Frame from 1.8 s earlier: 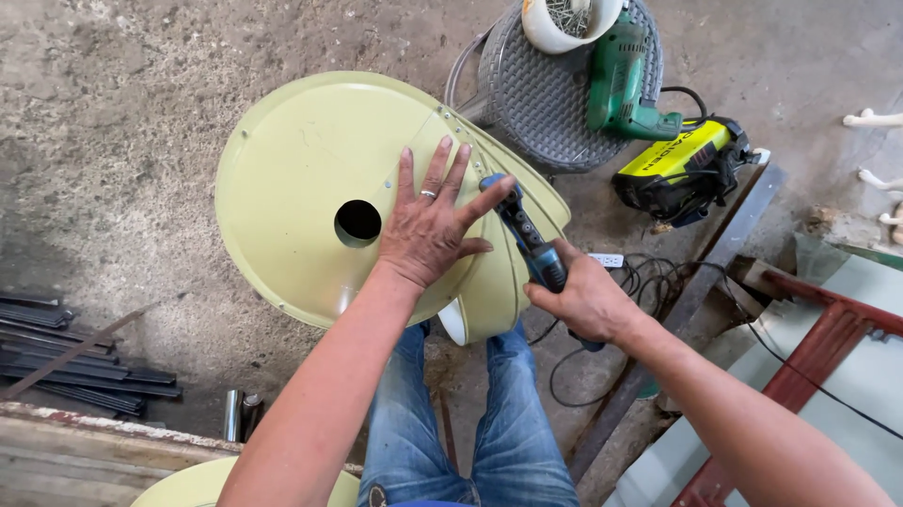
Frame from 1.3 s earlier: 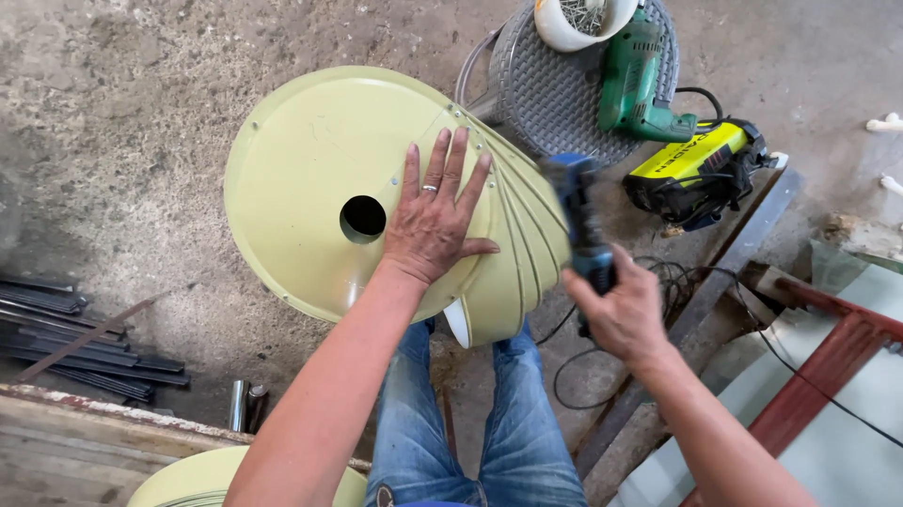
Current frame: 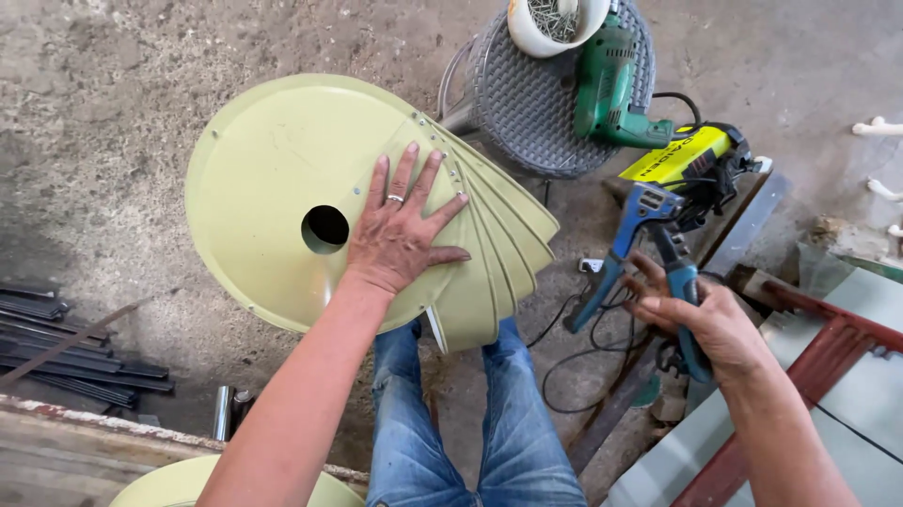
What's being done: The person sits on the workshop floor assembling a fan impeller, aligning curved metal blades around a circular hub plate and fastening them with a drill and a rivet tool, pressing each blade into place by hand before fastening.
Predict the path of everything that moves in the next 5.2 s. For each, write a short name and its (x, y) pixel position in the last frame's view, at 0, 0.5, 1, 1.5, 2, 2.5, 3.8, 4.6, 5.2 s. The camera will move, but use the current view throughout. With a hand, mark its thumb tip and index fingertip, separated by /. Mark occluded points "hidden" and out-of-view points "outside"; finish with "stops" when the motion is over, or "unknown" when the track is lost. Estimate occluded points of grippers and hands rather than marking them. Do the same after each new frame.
pale green metal fan impeller: (367, 211) (364, 209) (366, 208) (363, 211) (367, 217) (361, 212) (367, 220) (390, 233) (386, 232)
blue hand rivet gun: (649, 253) (628, 252) (605, 242) (566, 224) (459, 209) (462, 217) (462, 223) (478, 227) (472, 212)
left hand: (465, 262)/(465, 197) (462, 260)/(462, 195) (462, 259)/(463, 195) (469, 246)/(451, 225) (461, 256)/(455, 231) (458, 267)/(436, 253) (465, 266)/(448, 244) (479, 264)/(448, 253) (466, 253)/(441, 244)
right hand: (652, 299)/(641, 276) (627, 311)/(607, 292) (622, 287)/(630, 306) (556, 278)/(575, 296) (468, 268)/(477, 262) (553, 2)/outside (568, 166)/(563, 153) (482, 270)/(467, 275) (492, 254)/(476, 261)

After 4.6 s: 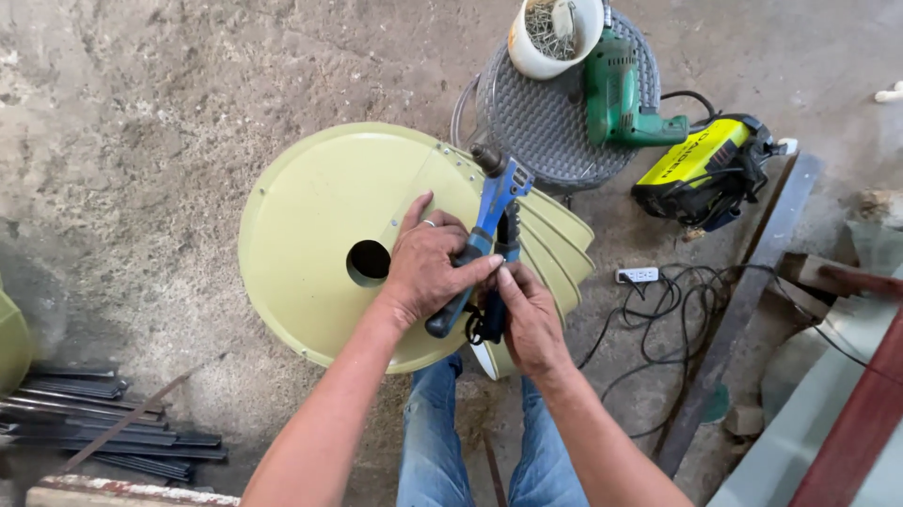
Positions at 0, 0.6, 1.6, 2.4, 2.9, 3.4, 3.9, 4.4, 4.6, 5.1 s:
pale green metal fan impeller: (409, 249) (406, 250) (419, 242) (443, 230) (457, 227) (441, 235) (428, 264) (460, 319) stops
blue hand rivet gun: (490, 234) (481, 220) (482, 198) (511, 195) (495, 191) (493, 188) (495, 196) (510, 208) (527, 233) (570, 235)
left hand: (495, 265)/(466, 262) (481, 256)/(458, 255) (473, 227)/(461, 239) (492, 230)/(472, 228) (504, 248)/(485, 228) (502, 232)/(480, 232) (499, 236)/(468, 232) (519, 255)/(495, 272) (546, 295)/(518, 312) (617, 355)/(567, 347)
right hand: (500, 275)/(487, 282) (507, 256)/(493, 266) (500, 235)/(491, 248) (528, 252)/(526, 258) (502, 230)/(496, 240) (502, 221)/(496, 234) (511, 223)/(506, 236) (537, 232)/(526, 248) (621, 196)/(590, 208) (556, 227)/(540, 246)

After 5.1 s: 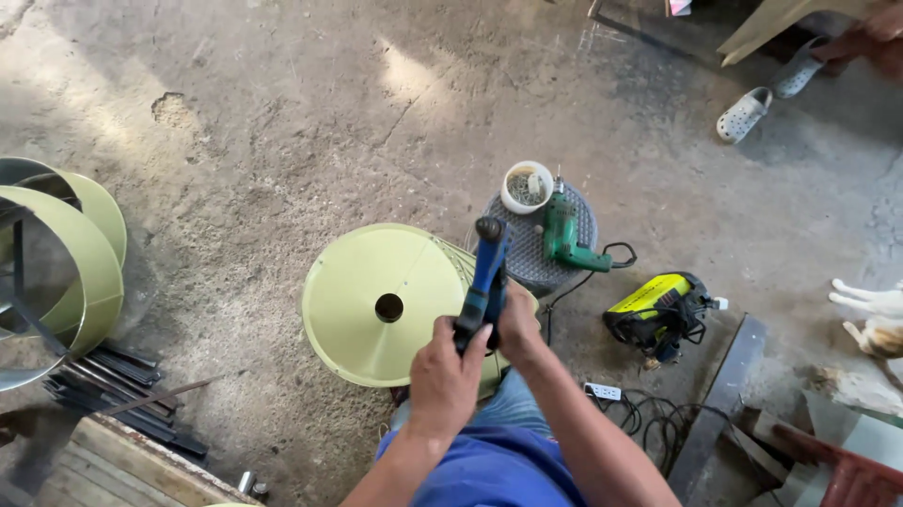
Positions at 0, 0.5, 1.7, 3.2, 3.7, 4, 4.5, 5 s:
blue hand rivet gun: (485, 277) (472, 273) (476, 254) (463, 276) (486, 282) (496, 284) (483, 279) (489, 264)
small silver blind rivet: hidden hidden hidden (521, 226) hidden hidden hidden (436, 200)
left hand: (485, 330)/(463, 329) (472, 326)/(452, 332) (479, 306)/(451, 305) (457, 322)/(429, 319) (478, 333)/(448, 328) (483, 322)/(447, 305) (448, 198)/(454, 191) (505, 200)/(439, 173)
right hand: (492, 286)/(480, 296) (485, 295)/(471, 301) (476, 285)/(459, 301) (517, 236)/(507, 227) (506, 303)/(472, 264) (501, 302)/(477, 283) (472, 292)/(465, 284) (441, 308)/(442, 281)

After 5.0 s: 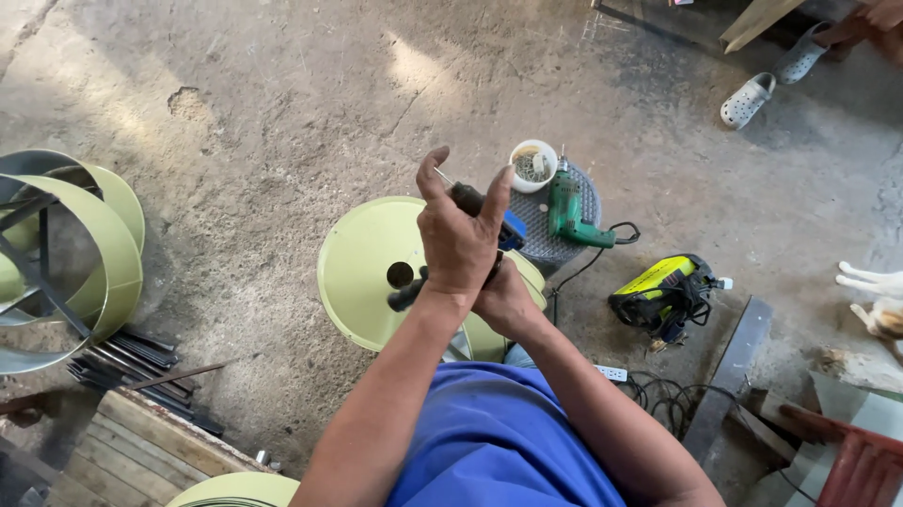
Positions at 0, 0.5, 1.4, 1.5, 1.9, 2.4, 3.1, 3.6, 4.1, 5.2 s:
pale green metal fan impeller: (415, 276) (415, 276) (415, 276) (415, 276) (415, 276) (415, 276) (405, 267) (403, 255) (394, 270) (390, 282)
blue hand rivet gun: (494, 242) (488, 240) (485, 230) (488, 234) (449, 251) (429, 265) (501, 232) (497, 207) (491, 232) (491, 232)
small silver blind rivet: (443, 176) (437, 178) (492, 141) (484, 144) (397, 185) hidden hidden hidden hidden hidden
left hand: (510, 176)/(446, 150) (497, 174)/(440, 151) (474, 282)/(453, 281) (476, 284)/(466, 281) (379, 215)/(399, 211) (366, 208)/(386, 210) (429, 283)/(403, 247) (430, 280)/(403, 238) (422, 294)/(395, 250) (341, 306)/(310, 312)
right hand: (447, 287)/(449, 262) (458, 277)/(460, 270) (478, 256)/(478, 256) (475, 262)/(476, 255) (452, 290)/(449, 266) (439, 305)/(452, 295) (490, 250)/(513, 220) (483, 226)/(501, 191) (465, 267)/(471, 268) (458, 255)/(470, 258)

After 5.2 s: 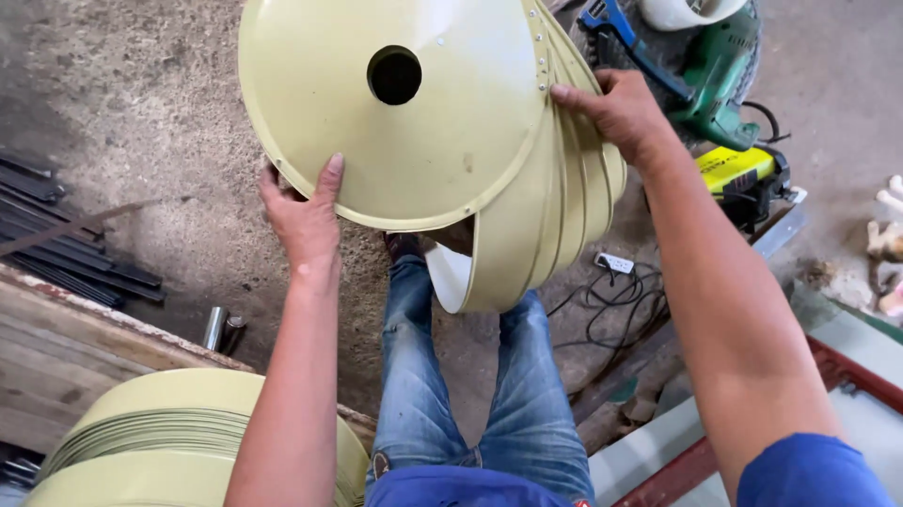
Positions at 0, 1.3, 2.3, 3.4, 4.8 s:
pale green metal fan impeller: (429, 120) (475, 174) (418, 137) (385, 158) (408, 133)
left hand: (342, 158)/(280, 146) (431, 173)/(438, 183) (406, 207)/(411, 209) (397, 250)/(401, 254) (388, 237)/(395, 243)
right hand: (556, 90)/(563, 91) (501, 235)/(532, 193) (538, 171)/(533, 144) (525, 189)/(500, 154) (543, 210)/(544, 164)

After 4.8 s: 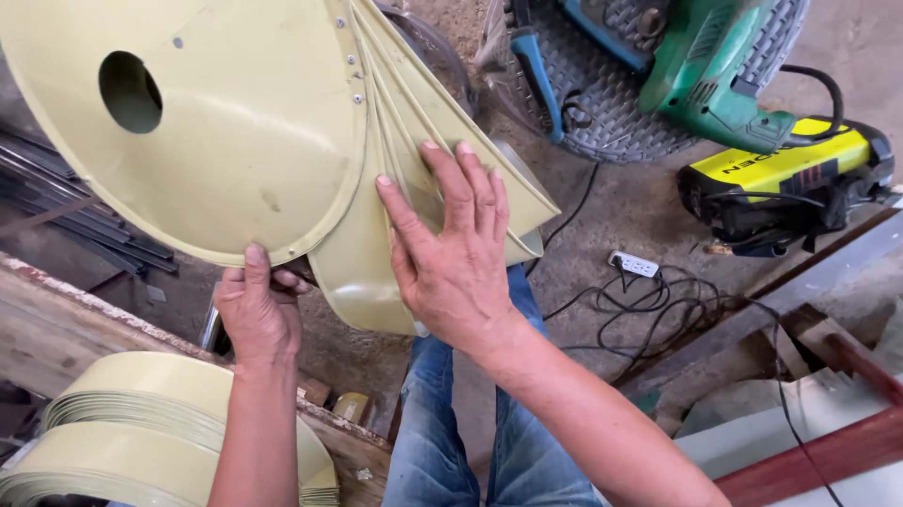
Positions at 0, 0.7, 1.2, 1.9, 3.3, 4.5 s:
pale green metal fan impeller: (261, 127) (233, 141) (206, 105) (245, 106) (278, 105) (321, 127)
left hand: (252, 251)/(268, 256) (264, 253)/(276, 251) (256, 250)/(275, 245) (282, 258)/(313, 255) (292, 258)/(321, 259) (301, 260)/(331, 262)
right hand: (401, 238)/(379, 180) (380, 242)/(363, 192) (363, 203)/(348, 160) (382, 193)/(373, 153) (420, 179)/(414, 139) (451, 268)/(483, 269)

